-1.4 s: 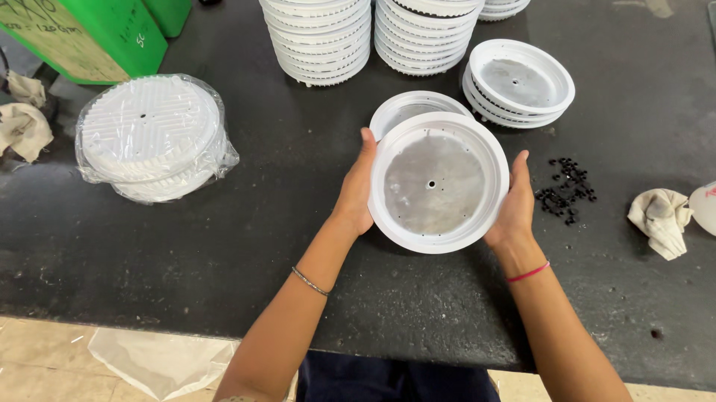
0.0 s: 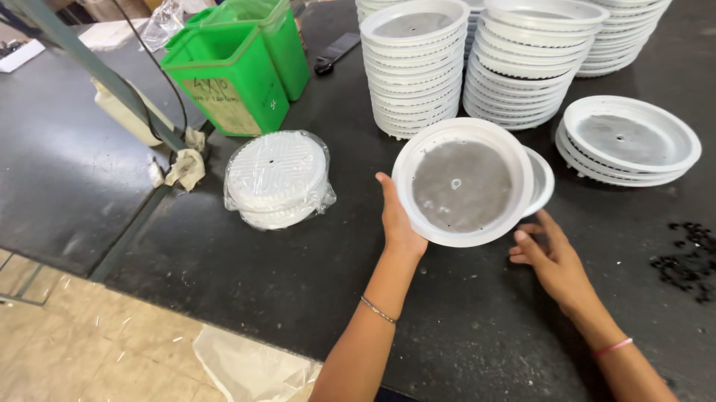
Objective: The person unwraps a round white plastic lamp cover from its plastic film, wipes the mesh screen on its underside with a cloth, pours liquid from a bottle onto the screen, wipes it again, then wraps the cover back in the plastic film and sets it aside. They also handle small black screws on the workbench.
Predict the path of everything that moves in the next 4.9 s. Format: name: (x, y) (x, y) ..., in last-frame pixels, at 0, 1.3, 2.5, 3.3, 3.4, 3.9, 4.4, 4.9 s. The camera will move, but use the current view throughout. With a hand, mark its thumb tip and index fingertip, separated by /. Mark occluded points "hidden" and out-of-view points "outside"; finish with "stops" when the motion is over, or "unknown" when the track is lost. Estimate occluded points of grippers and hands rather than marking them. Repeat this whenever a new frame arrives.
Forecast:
round white lamp housing: (462, 182) (516, 219) (523, 217) (535, 264) (542, 261) (554, 247) (515, 253) (507, 253)
left hand: (379, 178)/(412, 167) (420, 181)/(473, 184) (424, 186)/(470, 174) (480, 198)/(492, 189) (493, 200)/(508, 194) (514, 202)/(522, 190) (490, 209)/(495, 195) (479, 208)/(486, 195)
right hand: (522, 237)/(533, 212) (628, 215)/(556, 203) (649, 217)/(575, 200) (667, 205)/(581, 187) (640, 199)/(569, 184) (618, 194)/(569, 180) (633, 219)/(692, 183) (598, 210)/(571, 211)

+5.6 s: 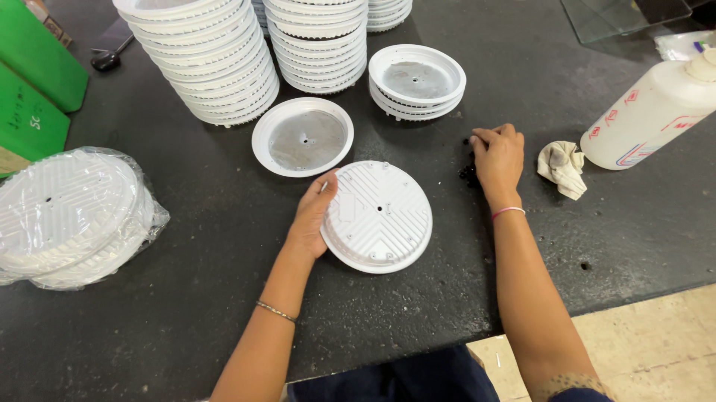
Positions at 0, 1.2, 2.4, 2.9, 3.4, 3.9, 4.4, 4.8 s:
left hand: (332, 178)/(341, 174) (334, 174)/(350, 174) (318, 171)/(349, 174) (317, 171)/(349, 173) (325, 171)/(350, 171) (325, 171)/(351, 168) (326, 170)/(350, 166) (350, 182)/(347, 168)
right hand: (475, 140)/(476, 133) (467, 148)/(471, 143) (396, 218)/(384, 207) (393, 216)/(382, 206) (401, 195)/(406, 144) (393, 217)/(398, 152) stops

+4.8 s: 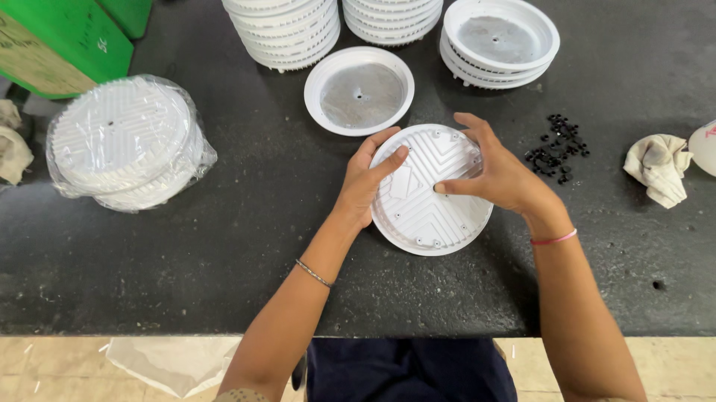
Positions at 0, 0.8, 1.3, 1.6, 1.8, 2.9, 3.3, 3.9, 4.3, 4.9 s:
round white lamp housing: (431, 190) (414, 124) (414, 144) (415, 149) (415, 150) (411, 151) (402, 144) (434, 69) (523, 8) (510, 23)
small black grommet: (436, 188) (422, 135) (411, 149) (411, 151) (413, 153) (412, 153) (400, 146) hidden hidden hidden
left hand: (403, 148)/(400, 131) (356, 123)/(330, 85) (301, 117)/(361, 94) (305, 122)/(366, 101) (307, 121)/(369, 97) (319, 112)/(373, 98) (320, 114)/(350, 96) (288, 108)/(312, 94) (272, 104)/(304, 89) (268, 106)/(302, 87)
right hand: (438, 193)/(460, 117) (533, 96)/(463, 106) (552, 103)/(470, 83) (548, 104)/(464, 89) (541, 106)/(461, 92) (526, 107)/(452, 104) (497, 110)/(441, 114) (493, 98)/(470, 101) (542, 12)/(530, 20) (522, 29)/(511, 49)

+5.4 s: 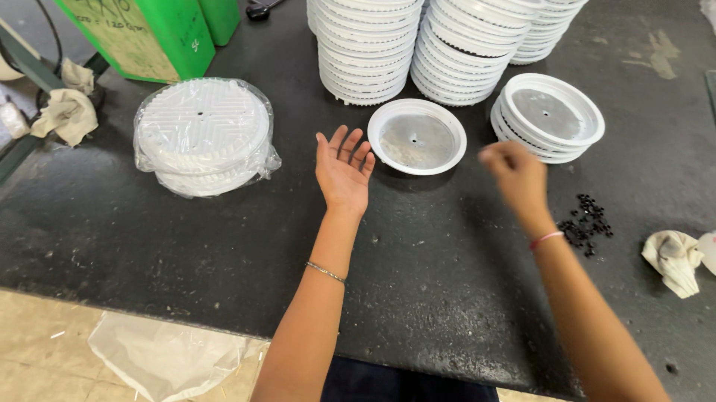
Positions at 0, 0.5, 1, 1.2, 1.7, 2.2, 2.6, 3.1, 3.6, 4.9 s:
round white lamp housing: (416, 137) (416, 138) (426, 211) stops
off-white wiping cloth: (672, 260) (672, 260) (672, 260) (665, 253) (651, 240) (494, 188) (471, 205) outside hidden hidden
white plastic bottle with red print: (708, 251) (708, 251) (708, 251) (708, 251) (708, 251) (708, 251) (708, 251) (708, 251) outside outside
left hand: (317, 135)/(344, 128) (305, 141)/(331, 132) (302, 137)/(328, 133) (301, 136)/(328, 129) (315, 126)/(340, 124) (462, 182)/(477, 162) (437, 170)/(466, 162) (416, 154)/(441, 141) (402, 148)/(429, 138) (319, 124)/(364, 112)
right hand: (487, 154)/(490, 151) (416, 180)/(413, 169) (496, 242)/(495, 222) (647, 233)/(665, 218) (656, 233)/(675, 226) (489, 187)/(508, 174) (474, 216)/(486, 207) outside outside outside

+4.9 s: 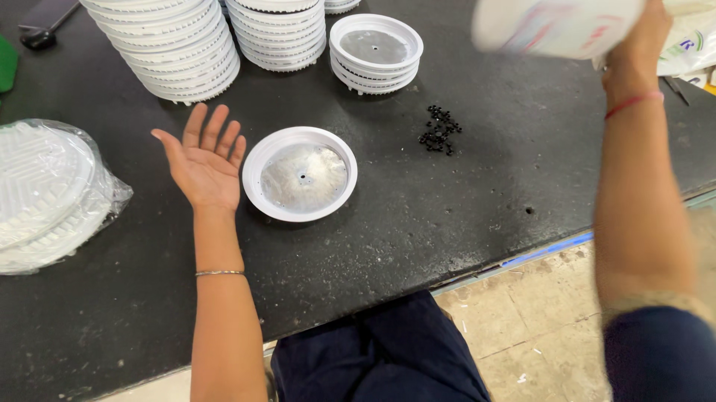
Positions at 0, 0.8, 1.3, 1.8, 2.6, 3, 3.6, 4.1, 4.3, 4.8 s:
off-white wiping cloth: hidden (567, 125) (542, 102) (515, 76) (392, 135) (341, 147) (333, 145) (341, 174) (326, 142) (344, 186)
white plastic bottle with red print: (556, 25) (616, 69) (559, 86) (516, 114) stops
left hand: (151, 134)/(202, 106) (149, 135)/(200, 108) (140, 136)/(196, 112) (229, 149)/(218, 148) (276, 154)/(266, 142) (324, 178)/(320, 164) (317, 182)/(323, 171) stops
right hand: outside (598, 89)/(578, 83) (578, 30)/(587, 37) (545, 16)/(498, 41) (394, 132)/(387, 100) (363, 155)/(342, 141) (359, 147)/(345, 145) (376, 179)/(357, 174) (356, 143)/(340, 141) (376, 197)/(361, 191)

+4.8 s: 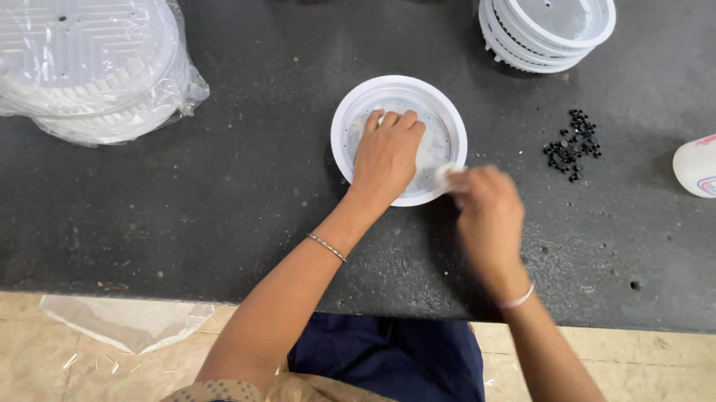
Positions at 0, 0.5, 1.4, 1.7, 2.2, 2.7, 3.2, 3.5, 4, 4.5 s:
round white lamp housing: (398, 141) (402, 139) (408, 136) (407, 129) (401, 140) (397, 124) stops
off-white wiping cloth: (449, 178) (409, 74) (374, 68) (331, 144) (334, 146) (325, 144) (401, 201) (341, 175) (450, 180) (340, 178)
left hand: (406, 141)/(418, 134) (435, 143)/(424, 141) (440, 141)/(431, 133) (438, 138)/(431, 112) (339, 133)/(322, 138) (429, 45)/(412, 101) (439, 72)/(409, 115) (439, 67)/(410, 115) (442, 84)/(408, 116) (447, 74)/(412, 116)
right hand: (466, 192)/(452, 179) (419, 79)/(410, 70) (384, 73)/(376, 66) (348, 141)/(335, 139) (342, 143)/(326, 138) (338, 144)/(322, 136) (431, 193)/(403, 199) (364, 168)/(342, 172) (480, 184)/(448, 183) (370, 182)/(346, 177)

